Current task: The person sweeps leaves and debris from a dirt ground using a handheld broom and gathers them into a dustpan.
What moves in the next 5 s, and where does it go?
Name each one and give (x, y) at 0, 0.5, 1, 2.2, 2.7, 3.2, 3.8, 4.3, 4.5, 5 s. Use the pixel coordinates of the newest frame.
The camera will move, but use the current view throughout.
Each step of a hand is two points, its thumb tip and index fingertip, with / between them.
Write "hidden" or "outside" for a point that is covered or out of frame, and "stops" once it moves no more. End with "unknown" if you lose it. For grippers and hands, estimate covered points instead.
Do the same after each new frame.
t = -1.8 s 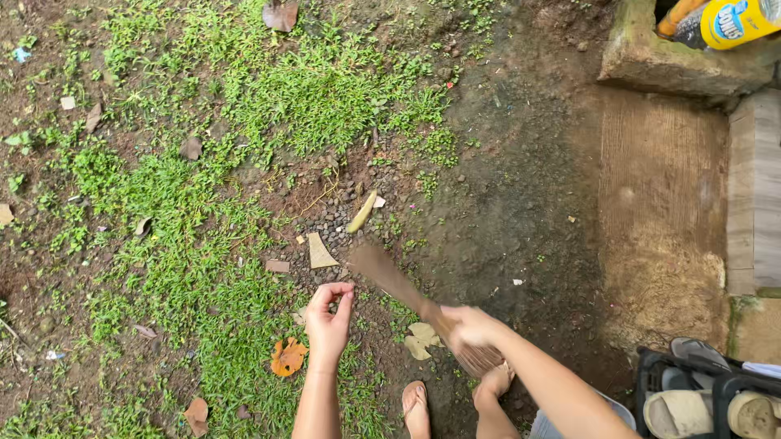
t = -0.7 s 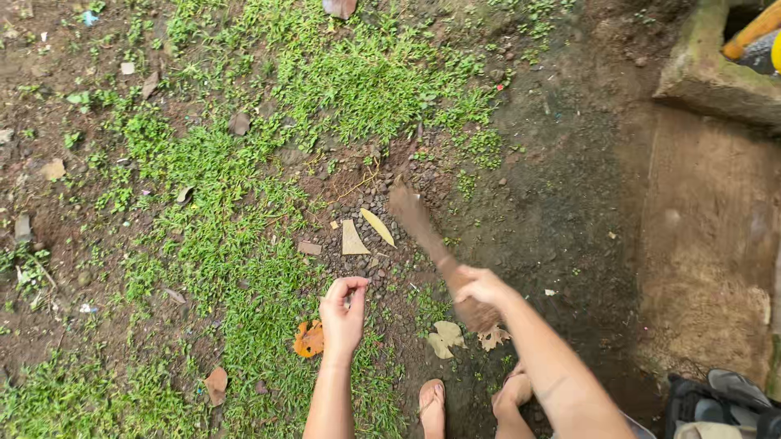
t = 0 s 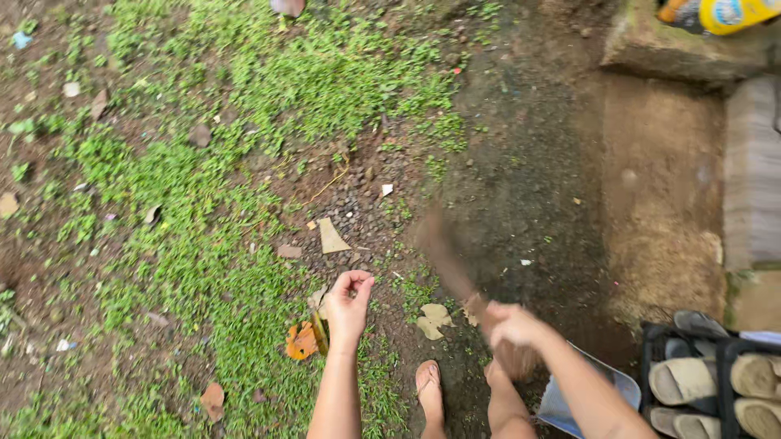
brown stick broom: (471, 299) (629, 338) outside (635, 385) outside outside outside outside outside outside
pale blue dustpan with black handle: (588, 396) (588, 396) (588, 396) (611, 353) (597, 326) (493, 256) (459, 266) (432, 333) (409, 357) (394, 412)
long narrow yellow leaf: (320, 332) (317, 311) stops
left hand: (371, 281)/(368, 278) (425, 303)/(420, 311) (488, 336)/(486, 329) outside (701, 323)/(709, 309) (529, 286)/(517, 286) (510, 392)/(522, 376) outside outside outside
right hand: (489, 340)/(484, 304) (628, 389)/(644, 356) outside outside/(663, 412) outside outside outside outside outside outside

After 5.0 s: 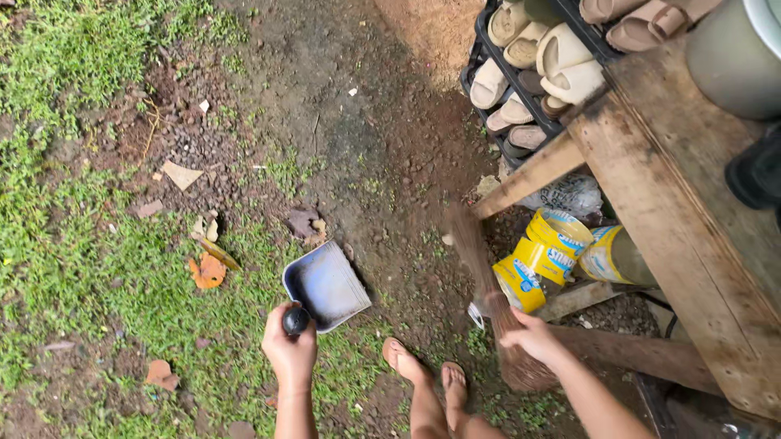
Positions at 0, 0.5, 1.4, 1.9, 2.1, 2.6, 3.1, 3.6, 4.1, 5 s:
brown stick broom: (494, 299) (492, 330) (410, 416) (341, 378) (373, 414) (326, 346) (214, 263) (221, 331) (287, 418) (245, 422)
pale blue dustpan with black handle: (327, 287) (340, 315) (294, 394) (248, 429) (242, 435) (234, 396) (196, 402) (196, 420) outside outside
long narrow yellow leaf: (216, 252) (216, 252) (216, 252) (216, 252) (216, 252) (216, 252) (216, 252) outside outside outside
orange lobed leaf: (207, 271) (207, 271) (207, 271) (207, 271) (207, 271) (207, 271) (207, 271) (199, 365) (208, 401) (205, 425)
pale green lobed leaf with dark underside: (300, 221) (300, 221) (300, 221) (268, 266) (260, 332) (221, 358) (168, 393) (168, 393) hidden hidden
tan jagged leaf: (317, 232) (317, 232) (317, 232) (307, 262) (303, 274) (293, 305) (287, 326) stops
left hand: (306, 316)/(293, 305) (352, 366)/(342, 352) outside outside outside outside outside outside outside outside
right hand: (505, 340)/(510, 307) (511, 385)/(517, 342) outside/(436, 404) (375, 410)/(360, 379) outside/(400, 403) (358, 368)/(344, 334) (235, 279)/(229, 251) (265, 341)/(242, 315) (338, 431)/(309, 398) outside/(267, 410)

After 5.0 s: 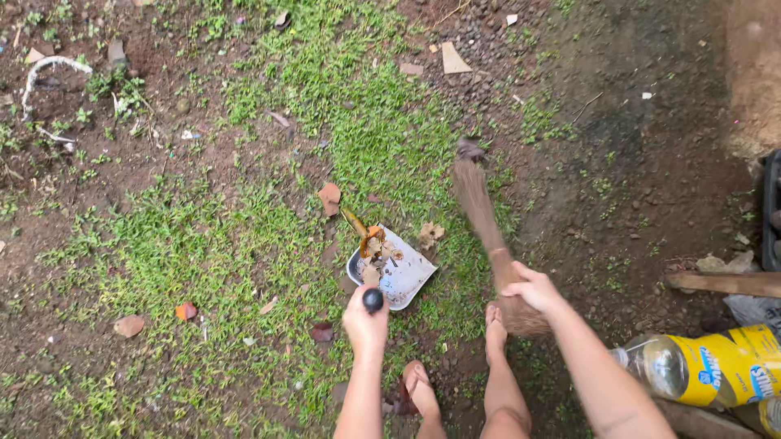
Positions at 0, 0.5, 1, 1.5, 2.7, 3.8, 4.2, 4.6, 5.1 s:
brown stick broom: (498, 252) (533, 254) (507, 315) (425, 256) (420, 270) (413, 338) (396, 394) (481, 333) (442, 424)
pale blue dustpan with black handle: (392, 267) (386, 283) (375, 285) (334, 294) (272, 334) (270, 335) (273, 369) (269, 381) (237, 428)
long narrow yellow leaf: (355, 223) (355, 223) (355, 223) (355, 223) (284, 321) (279, 350) (277, 361) (274, 360) (255, 393)
orange lobed leaf: (371, 239) (365, 252) (354, 259) (312, 274) (261, 301) (253, 316) (257, 336) (254, 336) (237, 359)
tan jagged leaf: (431, 234) (381, 299) (383, 301) (342, 310) hidden hidden hidden hidden hidden
orange-brown notched leaf: (330, 198) (330, 198) (330, 198) (330, 198) (300, 279) (302, 319) (303, 335) (300, 331) (290, 347)
left hand: (383, 298)/(373, 290) (365, 316)/(356, 310) (368, 320)/(356, 312) (295, 341)/(285, 339) (227, 367)/(217, 364) (212, 406)/(201, 405) (226, 419)/(218, 412) (229, 425)/(222, 418) outside
right hand: (506, 290)/(514, 261) (561, 302)/(562, 265) (564, 351)/(534, 314) (446, 293)/(442, 264) (445, 314)/(440, 279) (459, 380)/(436, 339) (430, 438)/(419, 399) (489, 382)/(490, 347) outside/(471, 438)

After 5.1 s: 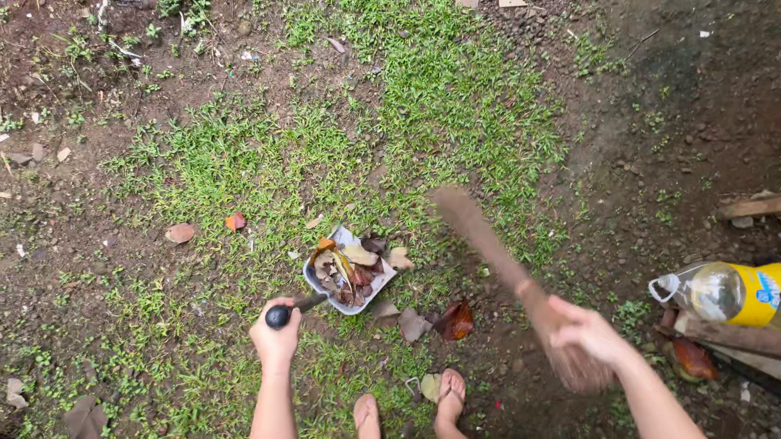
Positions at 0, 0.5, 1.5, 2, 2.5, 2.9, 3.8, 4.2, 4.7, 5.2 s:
brown stick broom: (524, 287) (420, 361) (490, 435) outside outside outside (360, 387) (364, 295) (368, 266) (412, 301)
pale blue dustpan with black handle: (349, 271) (323, 288) (300, 340) (291, 345) (277, 358) (273, 359) (245, 327) (236, 324) (235, 318) (240, 305)
orange lobed leaf: (325, 245) (307, 261) (291, 304) (287, 310) (269, 323) (269, 321) (228, 300) (209, 302) (208, 296) (214, 283)
large glossy red leaf: (454, 321) (454, 321) (454, 321) (454, 321) (354, 305) (355, 309) (352, 299) stops
grey-brown dry leaf: (414, 324) (414, 324) (414, 324) (370, 330) (328, 335) (325, 334) (310, 311) (303, 300) (305, 300) (300, 293)
left hand: (296, 310)/(291, 304) (287, 318)/(282, 312) (235, 359)/(235, 351) (244, 366)/(243, 358) (248, 369)/(246, 359) (246, 366)/(243, 357) (200, 367)/(194, 361) (199, 363)/(191, 359) (221, 346)/(213, 341) (191, 351)/(186, 345)
right hand: (556, 338)/(550, 300) (460, 416)/(444, 375) outside outside outside outside (387, 432)/(387, 391) (372, 339)/(374, 314) (375, 309)/(381, 294) (439, 353)/(437, 317)

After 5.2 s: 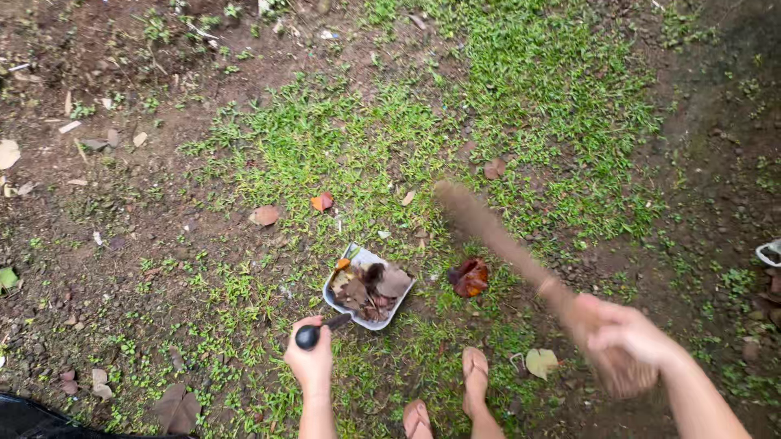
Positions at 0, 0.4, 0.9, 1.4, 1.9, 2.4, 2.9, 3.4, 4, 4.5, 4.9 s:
brown stick broom: (548, 285) (521, 277) (488, 253) (489, 250) (546, 346) (469, 438) (431, 421) outside outside outside (417, 426)
pale blue dustpan with black handle: (369, 287) (375, 282) (378, 275) (376, 277) (359, 299) (356, 324) (359, 320) (411, 348) (422, 357) (397, 345) (372, 324)
orange lobed leaf: (343, 263) (348, 261) (350, 254) (348, 255) (343, 266) (350, 277) (356, 287) (416, 310) (422, 316) (397, 307) (375, 291)
large glossy red leaf: (470, 277) (470, 277) (470, 277) (470, 277) (470, 277) (354, 318) hidden hidden hidden hidden hidden
round yellow-green leaf: (541, 362) (541, 362) (541, 362) (541, 362) (541, 362) (541, 362) (541, 362) (541, 362) (458, 334) (445, 332) (445, 332)
grey-brown dry leaf: (393, 282) (398, 280) (400, 274) (400, 275) (390, 299) (383, 334) (406, 347) (430, 360) (437, 365) (417, 359) hidden
left hand: (326, 332)/(321, 325) (338, 333)/(332, 329) (359, 322)/(354, 318) (364, 318)/(358, 314) (313, 340)/(309, 335) (339, 363)/(335, 353) (315, 336)/(314, 328) (352, 357)/(354, 351) (393, 371)/(394, 361) (332, 350)/(333, 344) (341, 343)/(342, 334)
right hand: (593, 341)/(578, 303) (558, 305)/(541, 283) (516, 294)/(506, 263) (508, 295)/(501, 269) (552, 402)/(557, 366) outside outside outside outside outside outside

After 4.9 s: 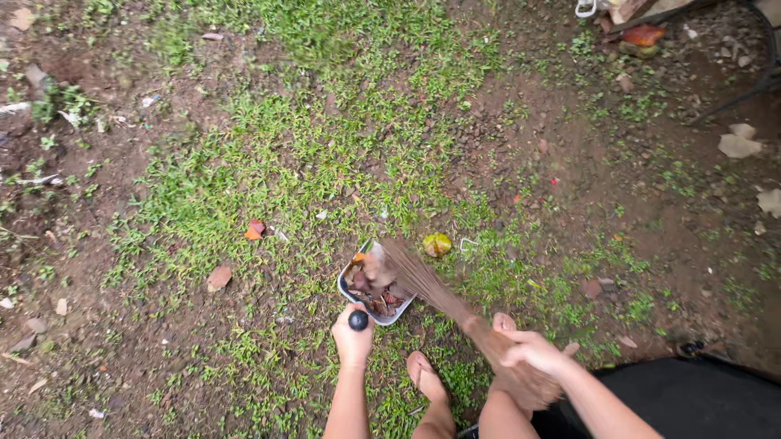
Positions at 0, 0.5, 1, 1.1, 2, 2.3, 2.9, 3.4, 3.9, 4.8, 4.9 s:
brown stick broom: (471, 322) (482, 325) (462, 335) (471, 346) (422, 220) (357, 161) (313, 160) (349, 169) (304, 188) (325, 164) (290, 165)
pale blue dustpan with black handle: (378, 283) (372, 285) (367, 286) (362, 289) (325, 291) (302, 277) (284, 265) (289, 272) (290, 264) (290, 265) (290, 272)
orange lobed leaf: (359, 259) (352, 260) (345, 262) (344, 263) (289, 292) (268, 289) (256, 284) (264, 293) (264, 288) hidden hidden
large glossy red leaf: hidden hidden (384, 293) (372, 300) (345, 298) (323, 281) (304, 266) (310, 267) (313, 263) (309, 260) (307, 266)
round yellow-green leaf: (437, 245) (437, 245) (381, 271) (365, 279) (315, 271) (286, 266) (266, 265) (278, 279) (274, 278) hidden hidden
small red-orange leaf: (254, 229) (254, 229) (254, 229) (254, 229) (254, 229) (254, 229) (240, 230) (250, 264) (266, 258) (249, 276) (247, 279)
oval pinkish-brown leaf: (218, 278) (218, 278) (218, 278) (218, 278) (218, 278) (218, 278) (224, 230) (201, 218) (201, 229) (238, 255) (242, 258)
grey-brown dry leaf: hidden hidden hidden hidden (338, 264) (308, 249) (279, 242) (282, 242) (286, 241) (283, 242) (281, 247)
left hand: (368, 316)/(363, 310) (364, 311)/(359, 304) (357, 313)/(352, 306) (340, 321)/(336, 316) (317, 372)/(309, 376) (311, 346)/(306, 351) (312, 311)/(309, 314) (316, 283)/(311, 289) (315, 272)/(309, 276) (331, 288)/(329, 291) (336, 294)/(334, 297)
right hand: (509, 361)/(497, 330) (524, 361)/(507, 333) (494, 375)/(486, 349) (515, 387)/(498, 354) (468, 241)/(450, 217) (385, 182)/(376, 171) (353, 153)/(329, 152) (380, 141)/(356, 152) (332, 162)/(316, 175) (359, 130)/(329, 142) (329, 140)/(299, 148)

